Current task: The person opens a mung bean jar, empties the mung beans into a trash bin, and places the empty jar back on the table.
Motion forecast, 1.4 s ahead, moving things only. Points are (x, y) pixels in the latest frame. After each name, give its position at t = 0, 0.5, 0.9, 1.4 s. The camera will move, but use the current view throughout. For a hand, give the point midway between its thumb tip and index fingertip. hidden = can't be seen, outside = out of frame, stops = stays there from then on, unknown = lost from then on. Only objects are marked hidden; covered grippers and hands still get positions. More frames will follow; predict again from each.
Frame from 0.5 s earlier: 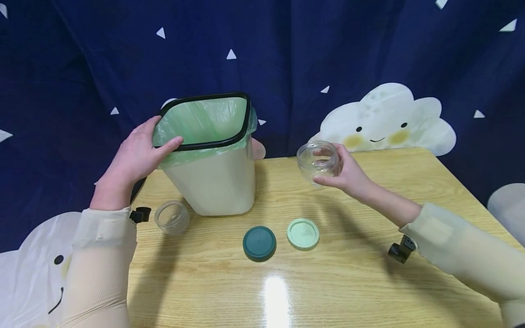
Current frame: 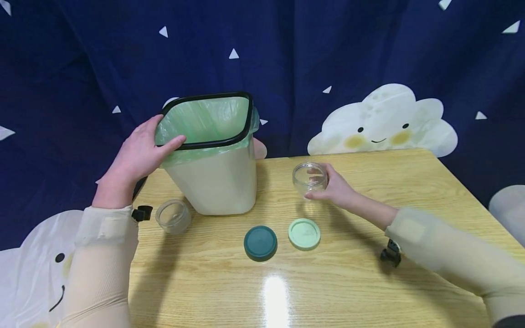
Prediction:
clear glass jar: (310, 180) (307, 195) (304, 197) (303, 197)
right hand: (312, 181) (310, 192) (307, 195) (308, 188)

